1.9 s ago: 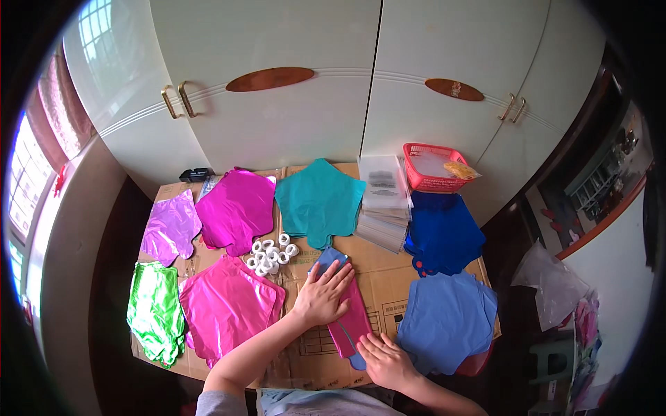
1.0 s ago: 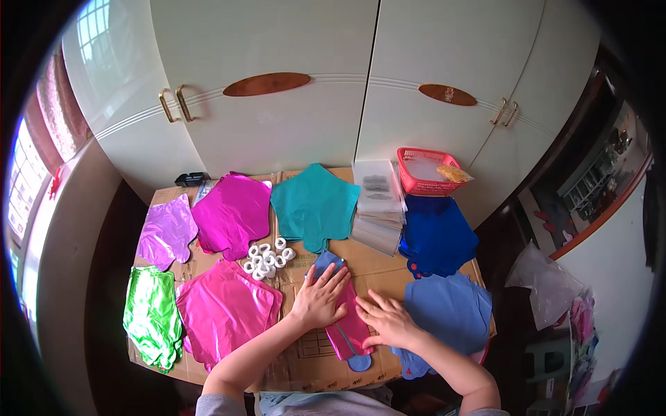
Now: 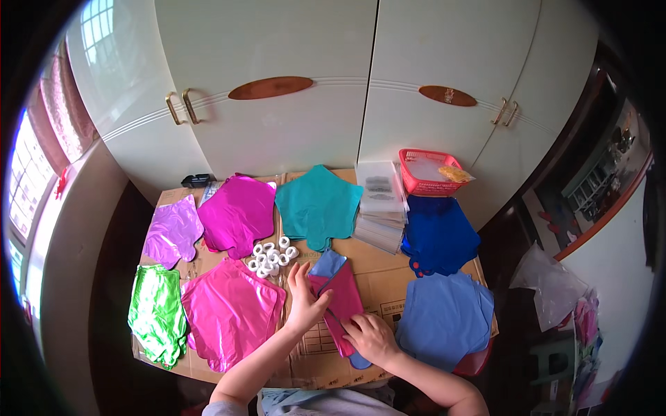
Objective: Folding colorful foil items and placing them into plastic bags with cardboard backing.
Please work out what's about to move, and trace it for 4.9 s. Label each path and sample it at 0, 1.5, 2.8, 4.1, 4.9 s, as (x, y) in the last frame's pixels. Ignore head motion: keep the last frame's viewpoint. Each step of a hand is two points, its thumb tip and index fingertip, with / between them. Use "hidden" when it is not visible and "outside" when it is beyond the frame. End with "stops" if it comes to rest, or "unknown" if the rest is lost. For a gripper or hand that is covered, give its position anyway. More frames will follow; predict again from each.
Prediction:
pink and blue foil balloon bundle: (340, 306) (339, 299) (353, 328) (345, 360) (340, 351)
left hand: (329, 292)/(304, 261) (329, 309)/(322, 299) (320, 322)/(333, 309) (327, 385)/(327, 338) (320, 356)/(322, 353)
right hand: (345, 337)/(346, 321) (341, 328)/(347, 309) (365, 336)/(359, 311) (362, 388)/(342, 346) (357, 349)/(356, 353)

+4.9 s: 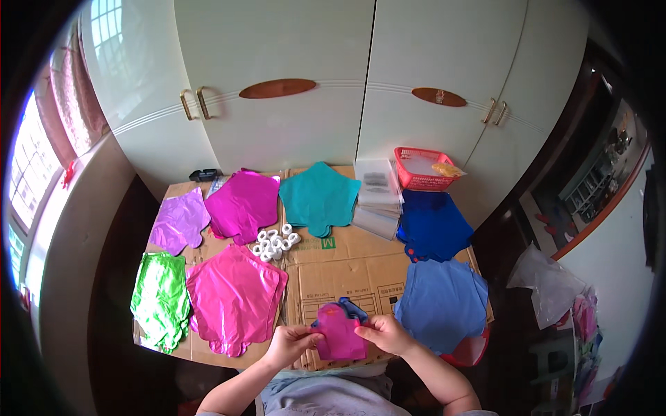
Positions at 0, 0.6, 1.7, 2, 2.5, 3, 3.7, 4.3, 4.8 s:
pink and blue foil balloon bundle: (339, 332) (338, 320) (342, 303) (342, 305) (345, 308) (340, 314) (341, 310) (340, 310) (340, 319)
left hand: (320, 336)/(322, 334) (319, 323)/(319, 324) (324, 295)/(319, 288) (324, 295)/(321, 290) (321, 306)/(321, 303) (323, 314)/(323, 310) (324, 313)/(325, 290) (332, 325)/(332, 297) (335, 271)/(341, 263)
right hand: (356, 329)/(355, 334) (355, 310)/(354, 307) (352, 288)/(352, 283) (352, 290)/(353, 285) (357, 288)/(358, 284) (343, 296)/(339, 284) (347, 305)/(346, 300) (346, 319)/(345, 299) (335, 346)/(341, 308)

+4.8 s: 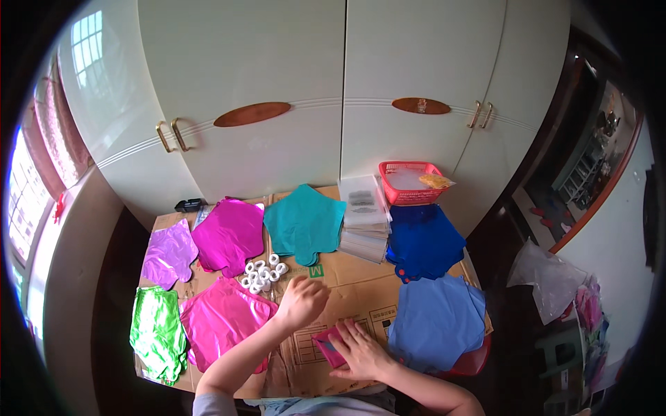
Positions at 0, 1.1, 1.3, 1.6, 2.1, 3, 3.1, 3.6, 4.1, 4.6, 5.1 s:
pink and blue foil balloon bundle: (334, 345) (335, 355) (336, 356) (336, 356) (335, 355) (334, 356) (334, 356) (334, 357) (335, 357) (345, 372) (349, 335)
cardboard backing card: hidden hidden hidden hidden hidden (365, 250) (365, 252) (362, 262) (367, 256) (348, 321) (313, 336)
cardboard backing card: hidden (367, 248) (367, 248) (369, 247) (364, 249) (365, 266) (364, 267) (357, 265) stops
left hand: (325, 298)/(330, 290) (356, 242)/(355, 240) (355, 243)/(353, 242) (355, 244)/(355, 243) (357, 261)/(353, 259) (356, 267)/(357, 264) (355, 270)/(358, 266) (346, 271)/(344, 269) (354, 263)/(354, 260) (300, 333)/(309, 331) (299, 368)/(292, 344)

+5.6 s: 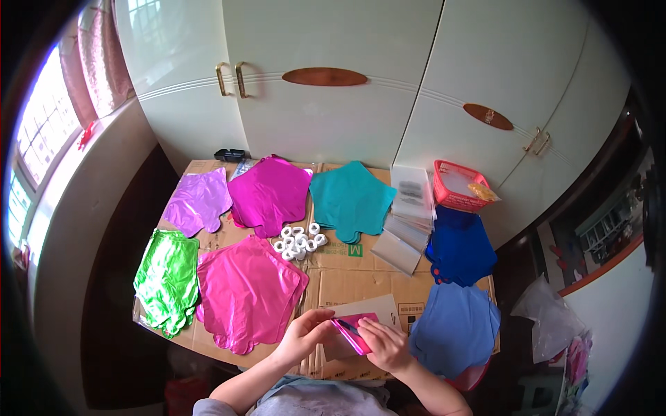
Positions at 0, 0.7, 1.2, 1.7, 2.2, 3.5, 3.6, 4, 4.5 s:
pink and blue foil balloon bundle: (356, 332) (352, 338) (357, 330) (357, 323) (358, 320) (364, 331) (365, 334) (366, 314) (367, 323)
left hand: (330, 324)/(330, 310) (337, 323)/(347, 320) (341, 320)/(342, 316) (337, 309)/(338, 307) (336, 309)/(337, 308) (338, 329)/(344, 320) (336, 335)/(344, 327) (331, 319)/(340, 306) (336, 317)/(346, 307)
right hand: (364, 336)/(362, 328) (356, 359)/(356, 334) (371, 319)/(372, 320) (371, 312)/(369, 311) (382, 314)/(375, 315) (385, 348)/(385, 347) (385, 352)/(386, 350) (378, 346)/(382, 344) (381, 367)/(377, 361)

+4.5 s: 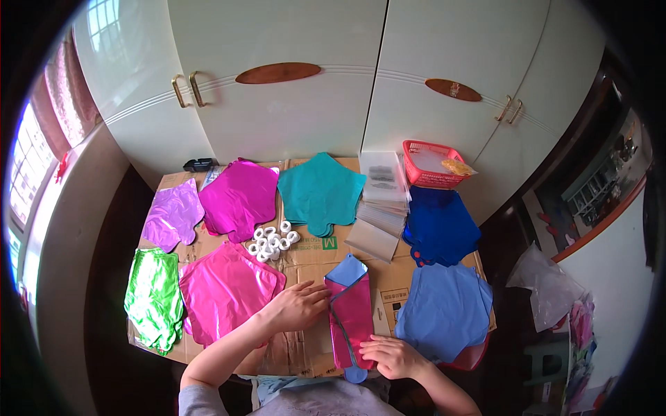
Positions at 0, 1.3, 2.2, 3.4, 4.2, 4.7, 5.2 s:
pink and blue foil balloon bundle: (351, 316) (357, 314) (350, 313) (350, 311) (348, 311) (348, 315) (339, 305)
left hand: (318, 314)/(327, 302) (342, 348)/(355, 303) (342, 346)/(334, 309) (337, 304)/(331, 297) (337, 299)/(333, 291) (364, 314)/(369, 287) (342, 284)/(349, 260)
right hand: (372, 358)/(367, 353) (383, 314)/(397, 306) (352, 336)/(357, 308) (344, 332)/(348, 313) (343, 335)/(348, 315) (342, 337)/(346, 319) (333, 320)/(333, 302)

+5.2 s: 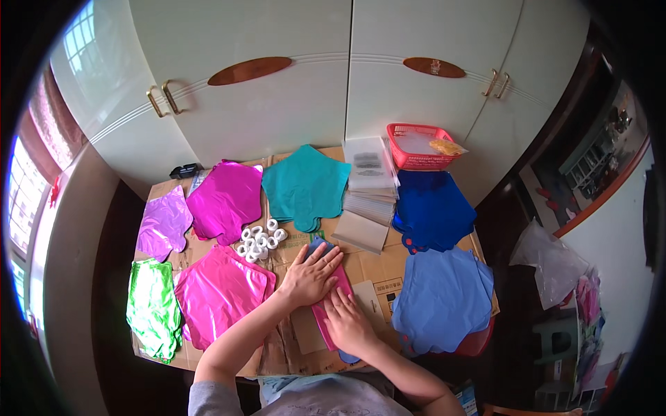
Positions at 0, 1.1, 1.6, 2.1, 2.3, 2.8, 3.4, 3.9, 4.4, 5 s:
pink and blue foil balloon bundle: (333, 300) (335, 299) (331, 297) (330, 293) (331, 292) (326, 293) (326, 292) (331, 301) (343, 320) (348, 328)
left hand: (336, 278)/(340, 253) (337, 277)/(340, 250) (315, 293)/(300, 264) (319, 298)/(310, 293) (323, 304)/(308, 296) (322, 308)/(303, 304) (323, 307)/(305, 304) (318, 311)/(315, 303) (315, 319)/(327, 307) (316, 326)/(328, 307)
right hand: (329, 315)/(327, 297) (349, 322)/(344, 312) (343, 322)/(336, 310) (343, 321)/(332, 307) (343, 320)/(332, 308) (340, 320)/(329, 310) (328, 323)/(328, 310) (330, 321)/(336, 309) (332, 330)/(338, 311) (357, 302)/(345, 295)

